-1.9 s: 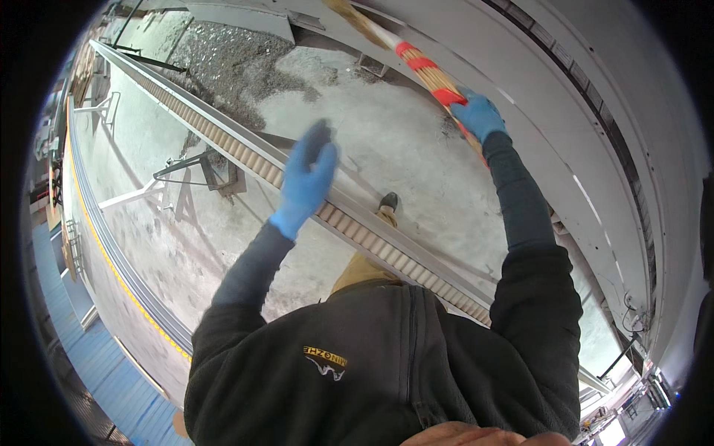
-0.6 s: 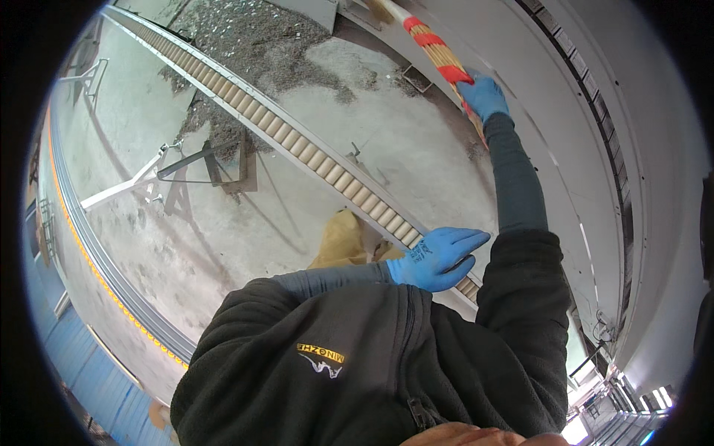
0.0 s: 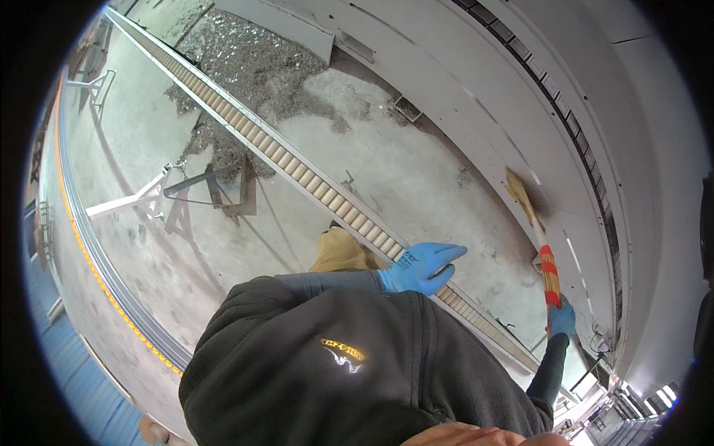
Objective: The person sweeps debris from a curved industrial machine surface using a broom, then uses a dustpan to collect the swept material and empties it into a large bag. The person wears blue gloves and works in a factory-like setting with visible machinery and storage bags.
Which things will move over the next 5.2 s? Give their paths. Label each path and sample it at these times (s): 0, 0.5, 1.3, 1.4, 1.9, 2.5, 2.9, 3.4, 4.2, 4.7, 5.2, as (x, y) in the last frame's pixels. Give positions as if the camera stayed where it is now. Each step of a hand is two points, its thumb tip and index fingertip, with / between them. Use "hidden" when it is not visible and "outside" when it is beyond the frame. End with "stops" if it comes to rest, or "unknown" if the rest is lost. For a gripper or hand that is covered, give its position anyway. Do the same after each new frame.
straw broom with red-taped handle: (548, 263) (434, 109) (405, 105) (400, 104) (307, 30) (414, 88) (469, 286) (346, 46) (459, 245) (451, 204) outside
left hand: (451, 268)/(464, 246) (356, 136)/(372, 116) (237, 75)/(243, 53) (237, 76)/(244, 54) (239, 74)/(241, 52) (434, 75)/(424, 70) (488, 285)/(486, 257) (356, 34)/(355, 35) (472, 253)/(473, 234) (478, 199)/(475, 164) outside
right hand: (555, 303)/(563, 296) (463, 150)/(471, 141) (425, 132)/(434, 129) (416, 129)/(425, 131) (337, 56)/(345, 48) (408, 173)/(425, 158) (409, 335)/(420, 326) (351, 109)/(368, 93) (400, 305)/(410, 293) (374, 298)/(404, 277) outside

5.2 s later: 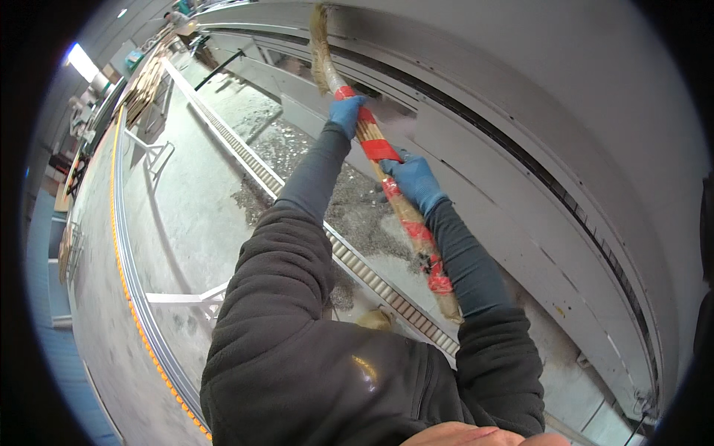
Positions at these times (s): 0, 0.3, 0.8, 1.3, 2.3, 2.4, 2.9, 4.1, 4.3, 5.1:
straw broom with red-taped handle: (365, 120) (396, 165) (367, 112) (285, 118) (484, 311) (486, 311) (452, 297) (508, 344) (516, 333) (452, 281)
left hand: (368, 100)/(364, 103) (399, 140)/(390, 139) (369, 93)/(364, 94) (245, 168)/(240, 161) (300, 191)/(298, 179) (293, 189)/(292, 178) (284, 192)/(284, 182) (271, 189)/(271, 182) (269, 187)/(268, 179) (274, 191)/(274, 182)
right hand: (388, 167)/(388, 154) (419, 235)/(421, 214) (369, 155)/(377, 141) (302, 138)/(306, 135) (476, 322)/(476, 324) (478, 320)/(478, 323) (444, 313)/(452, 310) (502, 351)/(502, 353) (510, 332)/(511, 337) (457, 310)/(457, 300)

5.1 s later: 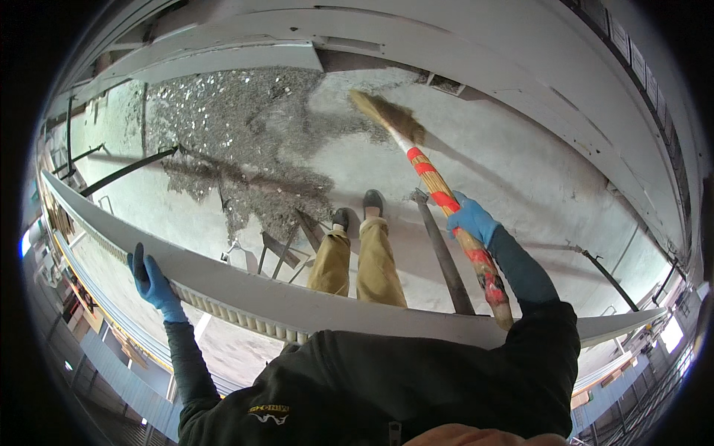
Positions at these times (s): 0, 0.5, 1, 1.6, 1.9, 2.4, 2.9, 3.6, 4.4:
straw broom with red-taped handle: (428, 174) (482, 188) (461, 186) (385, 161) (404, 142) (326, 143) (302, 154) (228, 143) (194, 126)
left hand: (147, 257)/(141, 246) (152, 256)/(144, 244) (153, 254)/(145, 244) (153, 256)/(144, 245) (155, 257)/(144, 246) (156, 257)/(145, 247) (156, 255)/(144, 244) (157, 250)/(143, 240) (159, 248)/(145, 240)
right hand: (449, 222)/(445, 197) (485, 236)/(487, 215) (482, 243)/(480, 214) (403, 200)/(401, 187) (407, 181)/(406, 165) (337, 175)/(339, 169) (352, 207)/(347, 169) (297, 211)/(281, 162) (239, 169)/(231, 121)

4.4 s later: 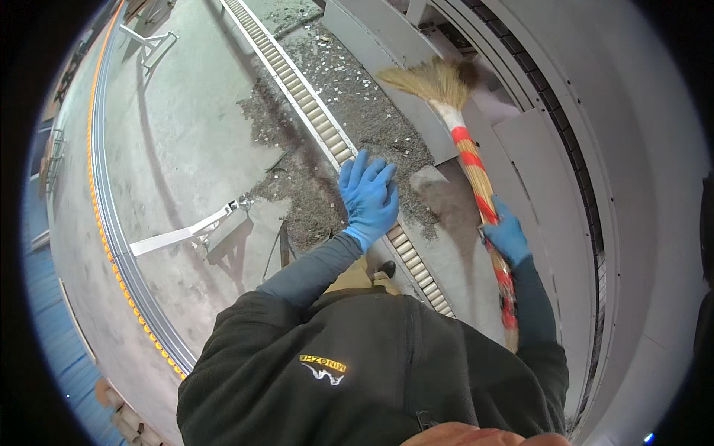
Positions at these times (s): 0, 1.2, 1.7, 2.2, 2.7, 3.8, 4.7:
straw broom with red-taped handle: (474, 167) (479, 216) (419, 89) (444, 159) (438, 155) (488, 146) (440, 142)
left hand: (389, 185)/(395, 168) (487, 247)/(484, 239) (429, 101)/(423, 103) (453, 178)/(444, 176) (444, 168)/(437, 171) (508, 167)/(501, 166) (467, 166)/(451, 165)
right hand: (488, 220)/(492, 193) (474, 275)/(481, 256) (424, 130)/(424, 118) (448, 186)/(446, 179) (439, 182)/(438, 178) (502, 224)/(510, 193) (461, 236)/(468, 197)

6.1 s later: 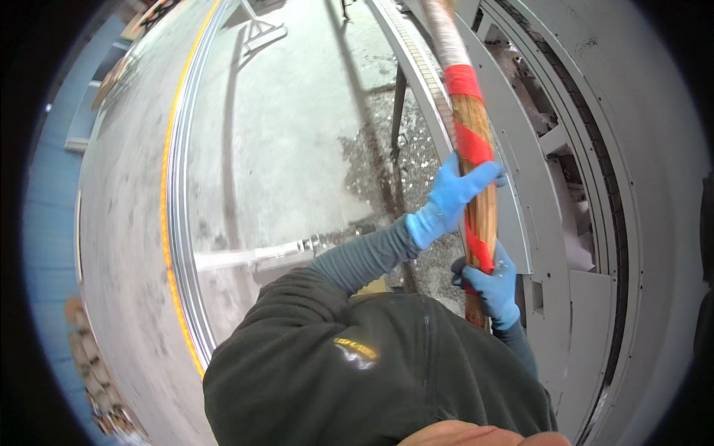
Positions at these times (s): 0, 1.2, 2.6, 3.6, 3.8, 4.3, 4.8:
straw broom with red-taped handle: (474, 143) outside outside (483, 14) (463, 41) (456, 2) (511, 99)
left hand: (496, 165)/(492, 158) outside outside (508, 13)/(511, 21) (490, 47)/(493, 56) outside/(482, 14) (554, 129)/(546, 144)
right hand: (467, 267)/(470, 237) outside outside (391, 29)/(415, 40) (354, 48)/(377, 60) (410, 34)/(436, 21) (400, 74)/(428, 75)

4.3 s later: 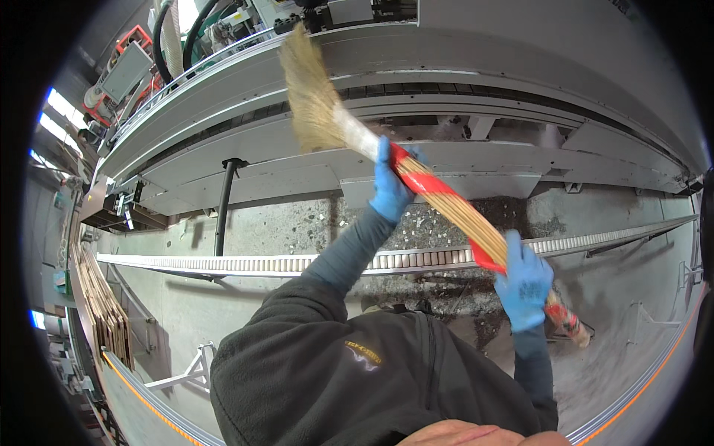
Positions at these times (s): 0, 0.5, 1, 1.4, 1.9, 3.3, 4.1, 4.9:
straw broom with red-taped handle: (418, 178) (548, 189) (536, 237) (397, 197) (293, 208) (397, 198) (459, 173) (475, 208)
left hand: (379, 141)/(408, 146) (550, 154)/(550, 164) (532, 200)/(533, 207) (371, 170)/(380, 172) (246, 232)/(231, 219) (307, 218)/(306, 208) (457, 155)/(466, 166) (482, 203)/(484, 210)
right hand: (506, 267)/(513, 235) (547, 289)/(569, 268) (562, 335)/(579, 308) (456, 250)/(453, 214) (318, 217)/(316, 200) (428, 221)/(425, 218) (468, 182)/(460, 195) (496, 224)/(481, 237)

